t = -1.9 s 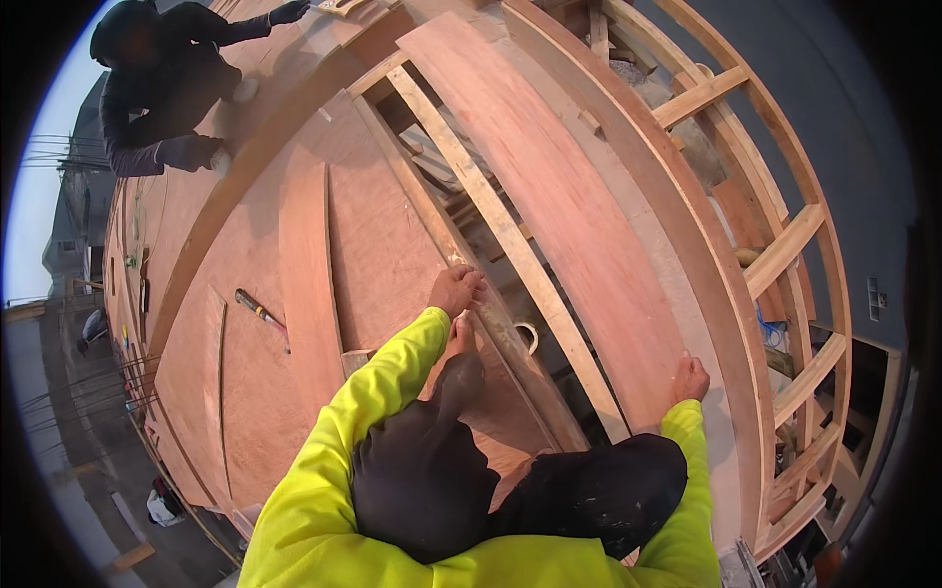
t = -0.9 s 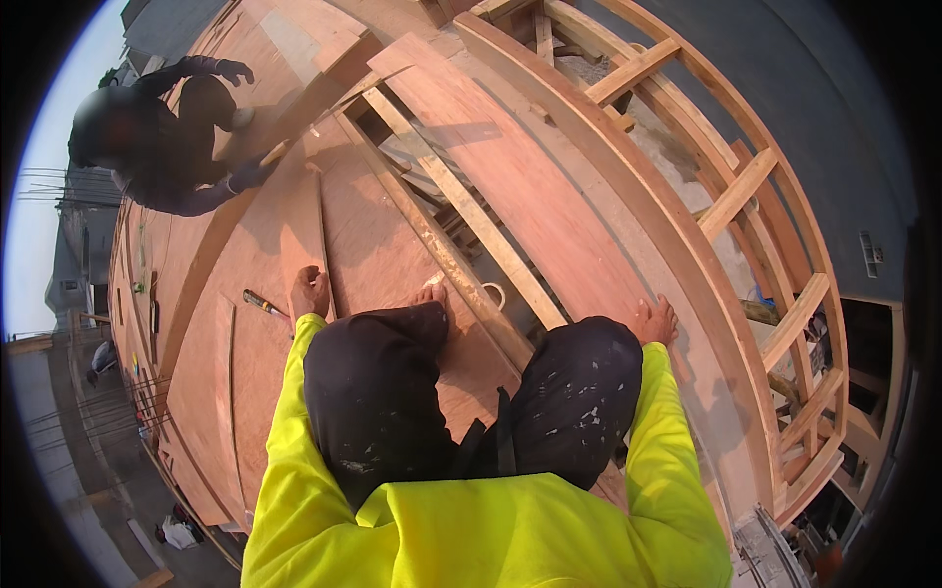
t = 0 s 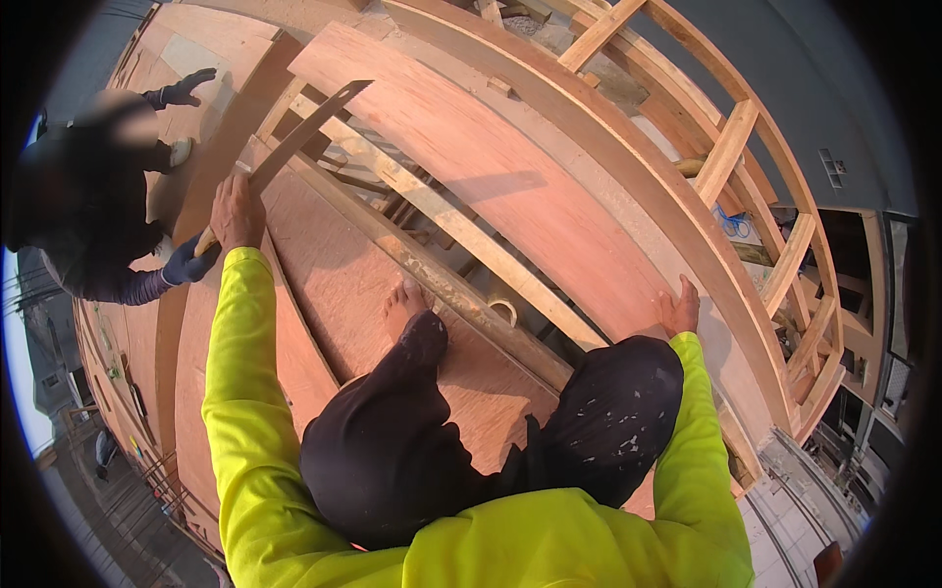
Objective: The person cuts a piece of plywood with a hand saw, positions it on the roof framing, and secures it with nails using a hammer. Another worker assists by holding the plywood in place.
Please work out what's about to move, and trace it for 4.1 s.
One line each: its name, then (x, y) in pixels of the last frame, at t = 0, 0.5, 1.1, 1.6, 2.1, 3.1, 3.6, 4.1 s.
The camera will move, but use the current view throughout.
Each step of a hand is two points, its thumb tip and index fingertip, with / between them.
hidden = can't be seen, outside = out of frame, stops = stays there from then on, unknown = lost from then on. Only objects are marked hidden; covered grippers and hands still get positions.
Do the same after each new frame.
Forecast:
hand saw with wooden handle: (280, 154) (266, 163) (240, 244) (380, 154) (485, 71) outside outside outside
long reddish plywood board: (518, 191) (524, 198) (522, 206) (541, 219) (462, 131) (403, 91) (409, 102) (398, 108)
left hand: (252, 182)/(248, 176) (187, 158)/(201, 133) (183, 247)/(190, 232) (282, 138)/(298, 136) (415, 119)/(390, 101) (344, 45)/(318, 46) (331, 54)/(304, 55) (317, 62)/(296, 64)
right hand: (663, 293)/(682, 273) (626, 252)/(632, 254) (631, 244)/(636, 254) (584, 319)/(583, 273) (630, 236)/(637, 224) (513, 118)/(513, 105) (493, 40)/(485, 24) (471, 48)/(485, 30)

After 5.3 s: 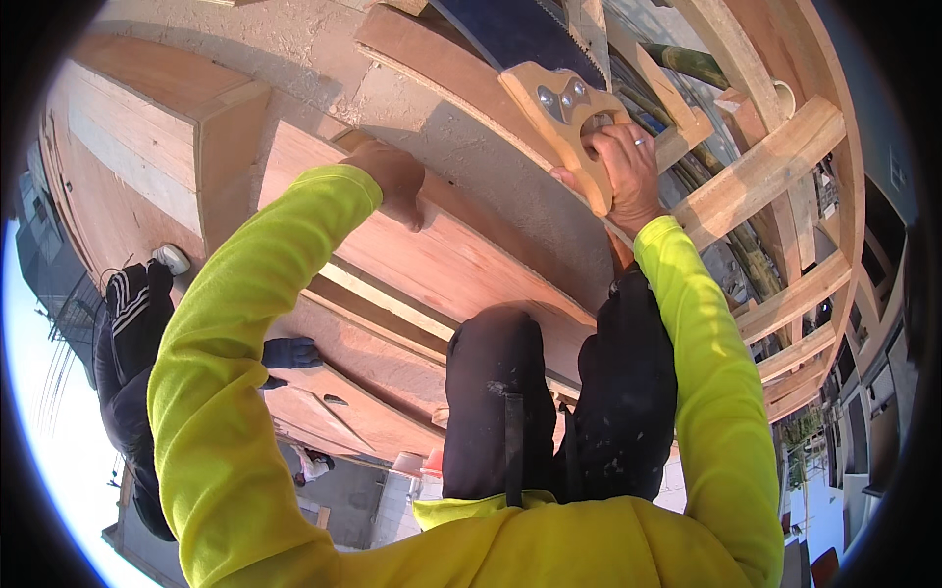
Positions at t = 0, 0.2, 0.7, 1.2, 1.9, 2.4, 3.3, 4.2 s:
hand saw with wooden handle: (525, 47) (510, 41) (503, 80) (354, 252) (345, 278) (331, 273) (336, 280) (346, 283)
long reddish plywood board: (449, 265) (450, 268) (441, 258) (430, 247) (457, 256) (458, 258) (443, 257) (443, 255)
left hand: (408, 223)/(394, 201) (413, 225)/(408, 196) (288, 160)/(289, 148) (305, 137)/(312, 147) (317, 143)/(318, 149) (314, 141)/(318, 148) (304, 150)/(311, 154) (304, 142)/(314, 153)
right hand: (559, 171)/(587, 140) (567, 173)/(583, 144) (596, 284)/(611, 265) (416, 407)/(424, 389) (415, 461)/(414, 458) (400, 442)/(386, 421) (405, 457)/(400, 444) (410, 453)/(409, 437)

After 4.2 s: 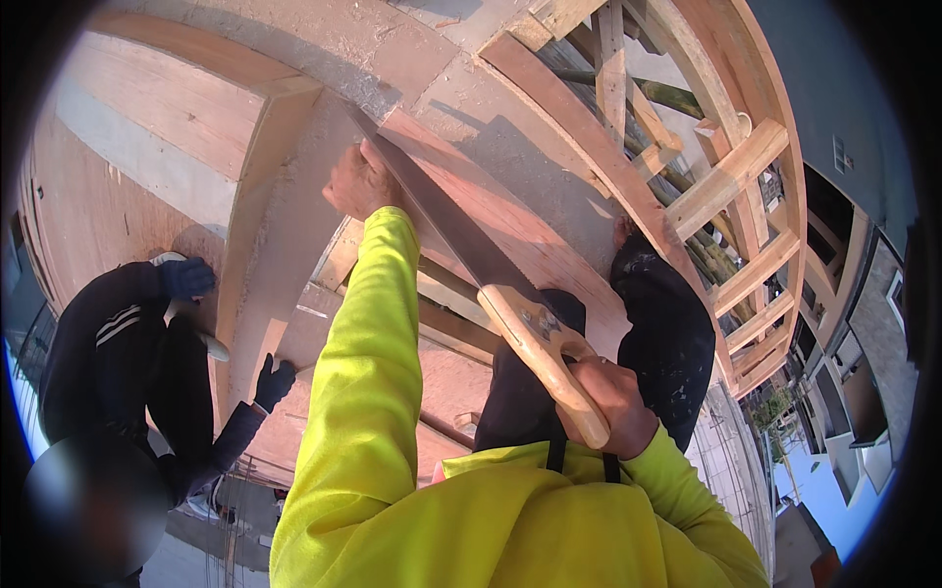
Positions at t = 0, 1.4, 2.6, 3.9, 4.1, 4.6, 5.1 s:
hand saw with wooden handle: (478, 257) (450, 208) (457, 211) (474, 223) (529, 298) (557, 325) (559, 320)
long reddish plywood board: (500, 250) (506, 233) (509, 234) (520, 239) (519, 251) stops
left hand: (371, 140)/(370, 154) (366, 136)/(366, 146) (364, 131)/(367, 141) (367, 127)/(366, 141) (353, 133)/(353, 146) (357, 140)/(355, 153) (360, 135)/(354, 148)
right hand: (556, 399)/(561, 380) (514, 326)/(514, 298) (531, 326)/(535, 300) (541, 340)/(544, 314) (595, 408)/(597, 394) (616, 447)/(622, 432) (620, 439)/(625, 428)

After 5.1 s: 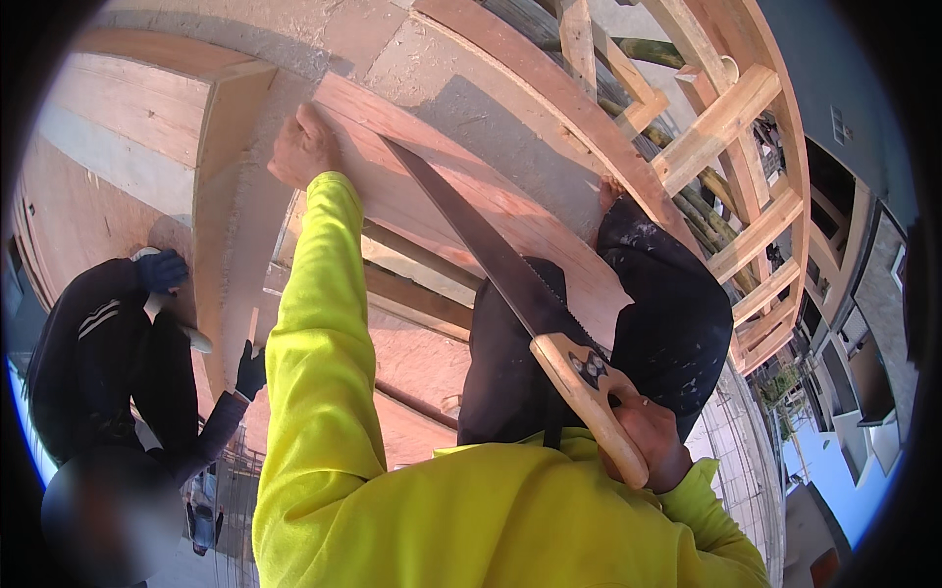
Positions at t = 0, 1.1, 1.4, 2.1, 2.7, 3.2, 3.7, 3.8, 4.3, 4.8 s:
hand saw with wooden handle: (515, 282) (462, 215) (479, 218) (553, 306) (517, 264) (510, 276) (523, 274) (504, 233) (507, 241) (543, 300)
long reddish plywood board: (483, 218) (491, 225) (498, 220) (495, 213) (502, 224) (513, 229) (503, 224) (514, 224) (512, 240) (505, 235)
left hand: (308, 109)/(307, 124) (332, 105)/(316, 130) (331, 101)/(304, 121) (326, 103)/(302, 126) (341, 96)/(280, 121) (401, 120)/(308, 155) (388, 116)/(296, 153) (393, 119)/(303, 152) (387, 129)/(299, 165) (377, 119)/(286, 159)
right hand: (596, 424)/(601, 411) (534, 367)/(541, 353) (552, 347)/(559, 333) (620, 447)/(627, 441) (575, 395)/(581, 383) (555, 399)/(559, 382) (587, 393)/(593, 370) (550, 343)/(557, 317) (551, 357)/(561, 327) (605, 425)/(613, 407)

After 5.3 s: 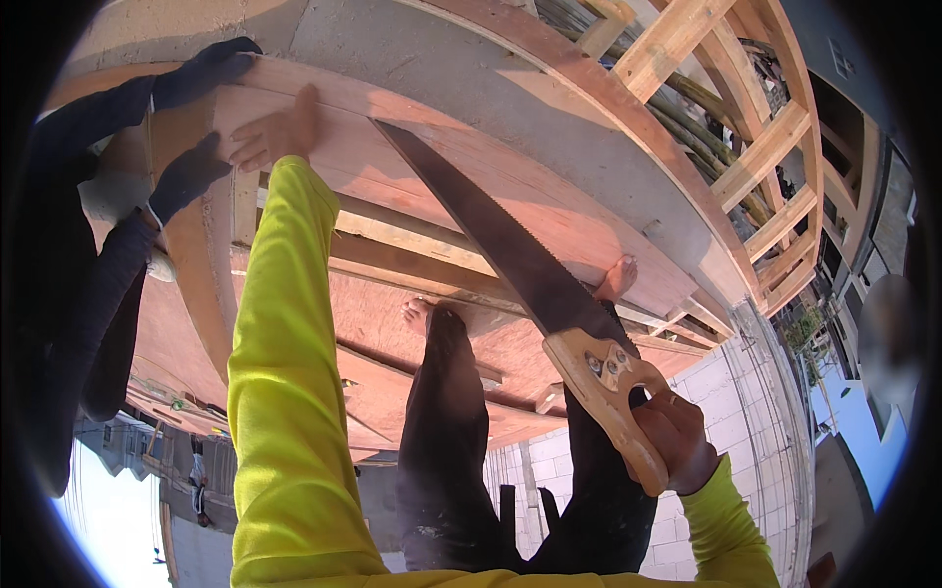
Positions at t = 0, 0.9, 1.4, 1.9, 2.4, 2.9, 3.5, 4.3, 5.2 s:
hand saw with wooden handle: (523, 269) (485, 203) (453, 171) (557, 278) (517, 221) (481, 175) (559, 268) (525, 222) (540, 207)
long reddish plywood board: (471, 184) (470, 176) (465, 169) (489, 188) (489, 189) (496, 180) (492, 182) (500, 187) (516, 186)
left hand: (310, 85)/(234, 148) (309, 70)/(229, 134) (302, 64)/(223, 123) (357, 90)/(272, 143) (373, 100)/(285, 143) (366, 85)/(280, 131) (348, 81)/(266, 131) (353, 92)/(270, 140) (431, 115)/(336, 143)
right hand: (606, 422)/(616, 402) (574, 348)/(574, 316) (528, 277)/(524, 243) (626, 401)/(632, 378) (597, 353)/(596, 325) (565, 290)/(562, 265) (627, 396)/(628, 378) (590, 340)/(589, 314) (596, 308)/(596, 281)

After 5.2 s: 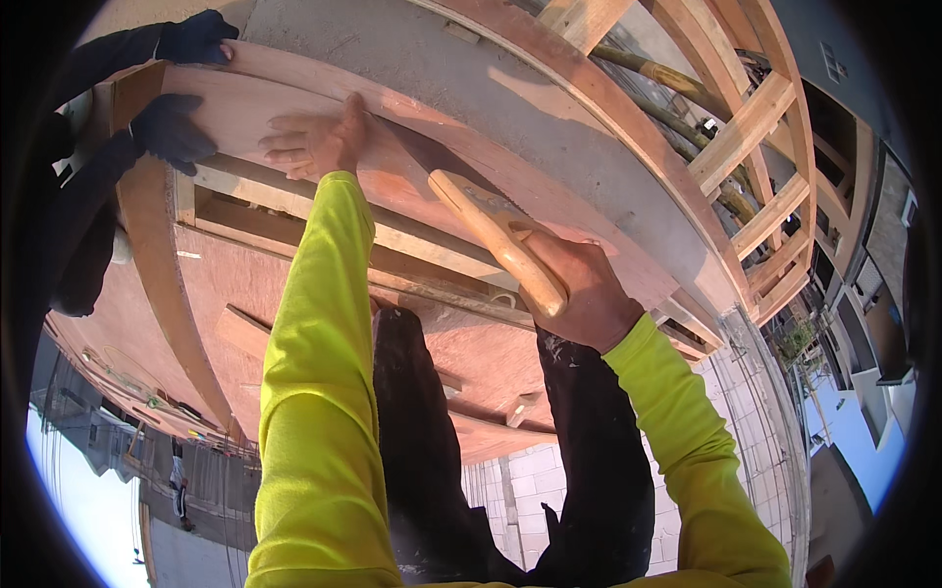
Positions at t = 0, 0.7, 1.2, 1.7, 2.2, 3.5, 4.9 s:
hand saw with wooden handle: (442, 165) (563, 298) (576, 292) (568, 276) (526, 227) (597, 292) (547, 235)
long reddish plywood board: (449, 165) (447, 178) (453, 177) (456, 177) (459, 177) (465, 186) (489, 205)
left hand: (355, 94)/(263, 129) (346, 98)/(255, 134) (335, 92)/(248, 130) unknown
right hand: (523, 285)/(518, 249) (642, 446)/(646, 429) (659, 421)/(655, 415) (628, 402)/(628, 372) (604, 355)/(603, 335) (662, 406)/(662, 392) (604, 332)/(602, 298)

